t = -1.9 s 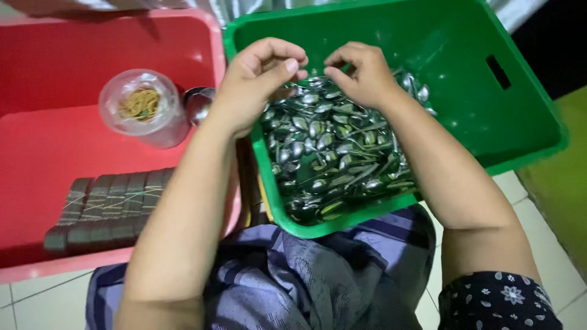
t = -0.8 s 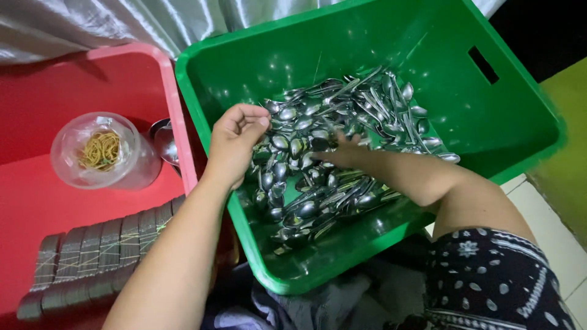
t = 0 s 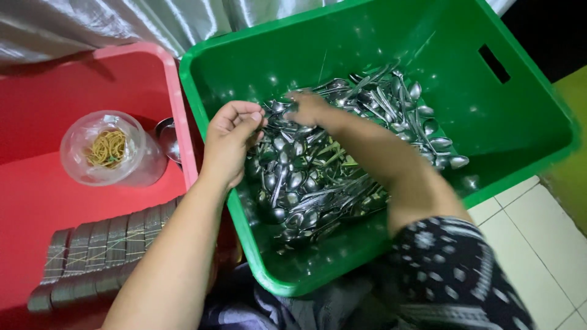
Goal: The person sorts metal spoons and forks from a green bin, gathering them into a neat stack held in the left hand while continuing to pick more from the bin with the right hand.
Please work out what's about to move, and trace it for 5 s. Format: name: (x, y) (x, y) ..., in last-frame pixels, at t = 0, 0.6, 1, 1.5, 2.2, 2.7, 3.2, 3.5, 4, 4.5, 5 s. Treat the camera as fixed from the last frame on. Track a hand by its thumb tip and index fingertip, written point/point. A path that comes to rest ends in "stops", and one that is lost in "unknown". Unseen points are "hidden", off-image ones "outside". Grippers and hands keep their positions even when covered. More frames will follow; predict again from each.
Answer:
stack of metal spoons: hidden hidden hidden hidden hidden hidden (288, 156) (299, 129) hidden hidden hidden
left hand: (259, 116)/(258, 109) (255, 115)/(253, 107) (248, 116)/(246, 110) (254, 116)/(255, 111) stops
right hand: (282, 117)/(285, 98) (291, 228)/(285, 218) (317, 135)/(318, 133) (296, 183)/(307, 184) (295, 139)/(294, 140) (304, 186)/(305, 185) (290, 157)/(292, 154) (295, 95)/(305, 104) (295, 100)/(307, 99) (273, 193)/(271, 194) (270, 150)/(264, 135)

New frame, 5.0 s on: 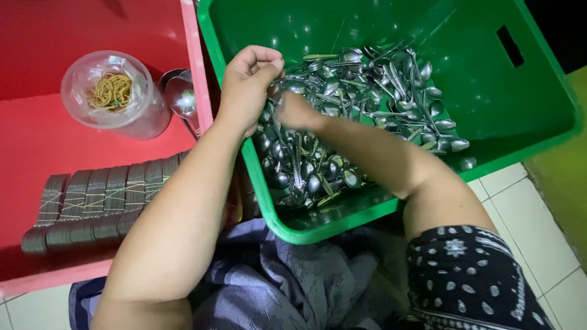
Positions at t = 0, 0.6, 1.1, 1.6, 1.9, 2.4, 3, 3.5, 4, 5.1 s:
stack of metal spoons: hidden hidden hidden (314, 97) (314, 90) (319, 93) (327, 103) (304, 111) (291, 115) (315, 84)
left hand: (277, 64)/(279, 59) (278, 63)/(281, 57) (278, 66)/(280, 60) (277, 65)/(279, 59) (276, 62)/(278, 57) (279, 64)/(280, 59) (279, 65)/(282, 60) (283, 71)/(285, 66) (292, 80)/(293, 69) (314, 124)/(329, 109)
right hand: (282, 114)/(276, 99) (279, 158)/(298, 161) (299, 179)/(300, 176) (293, 87)/(294, 87) (304, 53)/(302, 54) (315, 34)/(306, 58) (325, 26)/(336, 75) (301, 139)/(313, 138) (297, 121)/(301, 130) (319, 70)/(316, 38)

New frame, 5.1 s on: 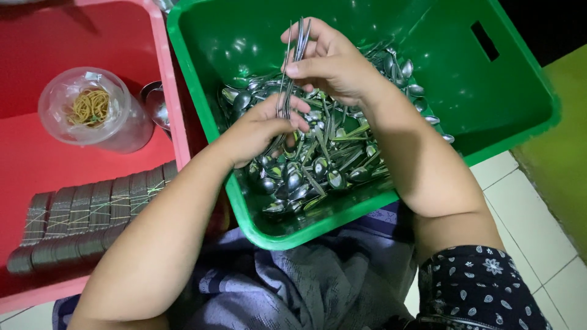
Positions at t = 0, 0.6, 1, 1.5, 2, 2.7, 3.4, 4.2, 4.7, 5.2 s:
stack of metal spoons: (289, 84) (290, 84) (224, 76) (235, 82) stops
handful of metal spoons: hidden hidden hidden hidden hidden hidden (316, 107) (312, 100) (310, 95) hidden
left hand: (292, 124)/(305, 109) (300, 121)/(295, 124) (224, 59)/(234, 83) (244, 68)/(251, 82) (243, 68)/(247, 84) (246, 70)/(252, 83) (245, 67)/(250, 82) (248, 70)/(253, 82) stops
right hand: (290, 70)/(286, 39) (283, 77)/(281, 58) (303, 125)/(314, 121) (301, 131)/(294, 134) (311, 119)/(316, 115) (287, 146)/(290, 148) (309, 59)/(306, 66) (287, 147)/(301, 148) (299, 80)/(300, 81) (287, 135)/(287, 140)

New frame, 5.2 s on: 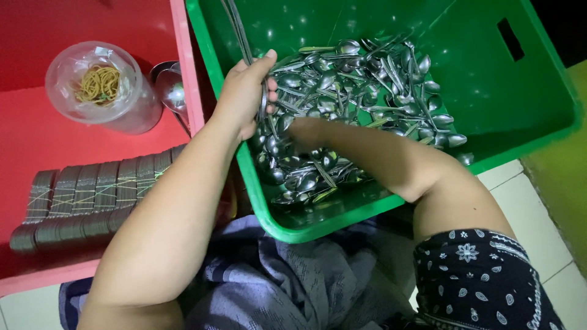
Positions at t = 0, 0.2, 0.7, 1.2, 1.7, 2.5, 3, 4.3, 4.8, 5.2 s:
stack of metal spoons: (252, 66) (252, 64) (252, 63) (252, 65) (252, 65) (252, 63) (246, 58) (294, 72) (294, 82) (294, 83)
handful of metal spoons: hidden hidden hidden (298, 133) (328, 78) (333, 72) (338, 66) (310, 83) (310, 88) hidden
left hand: (268, 54)/(272, 66) (270, 52)/(273, 64) (270, 53)/(273, 64) (270, 55)/(271, 65) (270, 52)/(270, 64) (276, 53)/(270, 67) (267, 60)/(263, 52) (303, 92)/(302, 91) (301, 102)/(308, 91) (303, 100)/(311, 74)
right hand: (297, 126)/(296, 131) (299, 129)/(299, 133) (307, 136)/(307, 137) (303, 135)/(303, 137) (318, 70)/(316, 62) (273, 130)/(271, 124) (317, 31)/(338, 37) (316, 19)/(310, 38) (301, 33)/(301, 29) (301, 20)/(295, 25)

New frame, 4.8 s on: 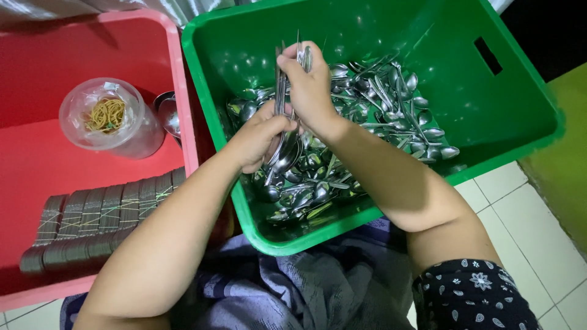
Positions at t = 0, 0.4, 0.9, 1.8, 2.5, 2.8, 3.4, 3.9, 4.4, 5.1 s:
stack of metal spoons: (280, 105) (280, 106) (291, 108) (282, 104) (274, 94) (260, 85) (262, 90) (251, 86) stops
left hand: (287, 123)/(295, 113) (288, 121)/(296, 97) (298, 142)/(307, 104) (298, 136)/(298, 98) (280, 95)/(288, 118) (263, 82)/(274, 108) (271, 87)/(281, 113) (257, 81)/(268, 101) (253, 77)/(262, 98) (258, 78)/(265, 99)
right hand: (284, 61)/(284, 58) (283, 51)/(278, 54) (295, 60)/(279, 63) (288, 64)/(281, 68) (313, 28)/(289, 59) (279, 122)/(277, 129) (268, 190)/(271, 180) (289, 149)/(287, 138) (309, 129)/(314, 137) (273, 134)/(274, 137)

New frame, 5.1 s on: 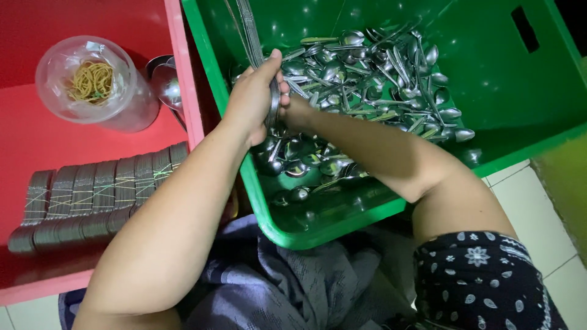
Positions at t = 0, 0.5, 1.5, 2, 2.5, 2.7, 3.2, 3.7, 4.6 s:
small bunch of metal spoons: hidden hidden (326, 78) (326, 71) (326, 65) (334, 63) (326, 68) (319, 72) hidden
right hand: (282, 114)/(283, 118) (328, 95)/(324, 97) (319, 16)/(319, 34) (326, 103)/(330, 114) (327, 23)/(333, 28) (336, 23)/(338, 27) (314, 115)/(323, 115) (307, 60)/(308, 61) (324, 129)/(319, 125)

